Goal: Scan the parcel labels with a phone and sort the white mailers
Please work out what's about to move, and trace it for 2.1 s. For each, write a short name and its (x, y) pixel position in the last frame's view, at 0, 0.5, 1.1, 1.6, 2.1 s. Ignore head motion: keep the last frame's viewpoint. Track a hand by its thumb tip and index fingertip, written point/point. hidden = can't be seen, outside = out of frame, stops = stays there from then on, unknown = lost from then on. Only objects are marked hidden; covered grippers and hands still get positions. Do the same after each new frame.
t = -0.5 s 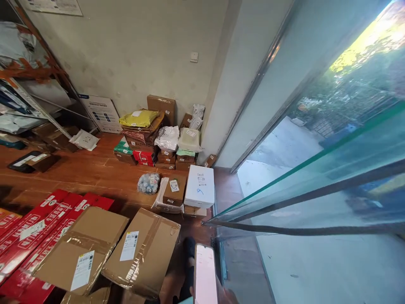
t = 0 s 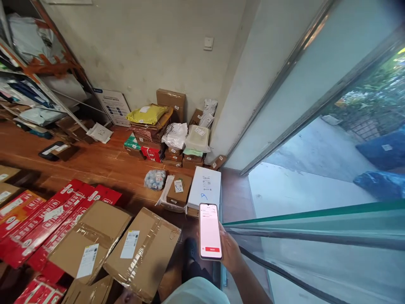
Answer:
smartphone: (210, 231) (197, 276) (204, 193) hidden hidden
right hand: (219, 228)/(209, 214) (220, 264)/(191, 253) (203, 188)/(202, 193) unknown

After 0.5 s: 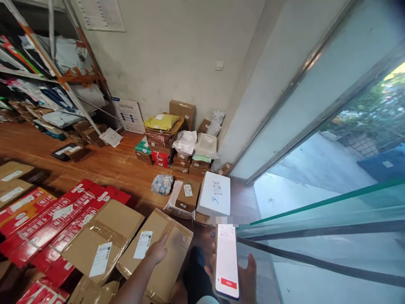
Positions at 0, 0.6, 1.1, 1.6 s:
smartphone: (227, 260) (216, 195) hidden hidden
left hand: (169, 245)/(167, 241) (169, 209)/(167, 209) (178, 197)/(178, 201) (178, 191)/(181, 198)
right hand: (248, 248)/(218, 240) (215, 190)/(214, 195) unknown

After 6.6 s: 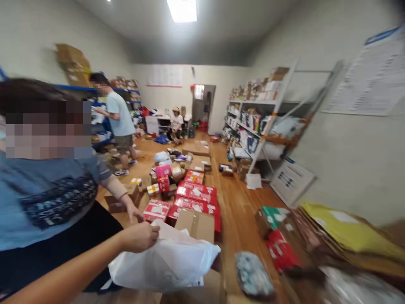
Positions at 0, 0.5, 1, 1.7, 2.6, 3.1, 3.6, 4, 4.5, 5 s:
smartphone: hidden hidden outside (229, 293) (223, 297) (223, 296) outside outside outside outside
large white bubble mailer: (163, 262) (181, 269) (206, 274) (203, 261) (204, 258) (202, 258) (196, 279) (196, 279) (197, 282) (193, 264)
left hand: (154, 241)/(149, 249) (189, 233)/(186, 238) (226, 257)/(227, 266) (221, 254)/(221, 267) (216, 256)/(217, 270) (216, 255)/(219, 270) (171, 270)/(167, 260) (171, 271)/(165, 266) (165, 284)/(162, 276) (178, 274)/(177, 281)

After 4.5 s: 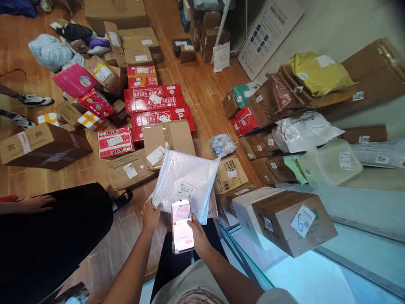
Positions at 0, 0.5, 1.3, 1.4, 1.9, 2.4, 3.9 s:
smartphone: (182, 225) (183, 223) (189, 224) (190, 227) (191, 246) (196, 252) (189, 270)
large white bubble mailer: (186, 184) (178, 185) stops
left hand: (158, 203)/(152, 198) (165, 204)/(168, 201) unknown
right hand: (187, 221)/(183, 214) (188, 214)/(185, 210) (197, 217)/(190, 212) (199, 220)/(190, 213) (193, 252)/(192, 225) (196, 249)/(193, 220) outside/(186, 261)

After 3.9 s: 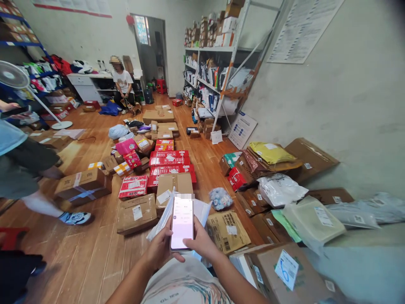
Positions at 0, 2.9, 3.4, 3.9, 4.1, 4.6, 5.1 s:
smartphone: (182, 222) hidden hidden (159, 206) (158, 202) (160, 208) (163, 209)
small white mailer with barcode label: hidden (81, 146) (100, 156) (129, 159) (140, 160) (150, 160) (147, 163)
left hand: (174, 232)/(175, 210) (43, 132)/(55, 136) (75, 164)/(74, 168) unknown

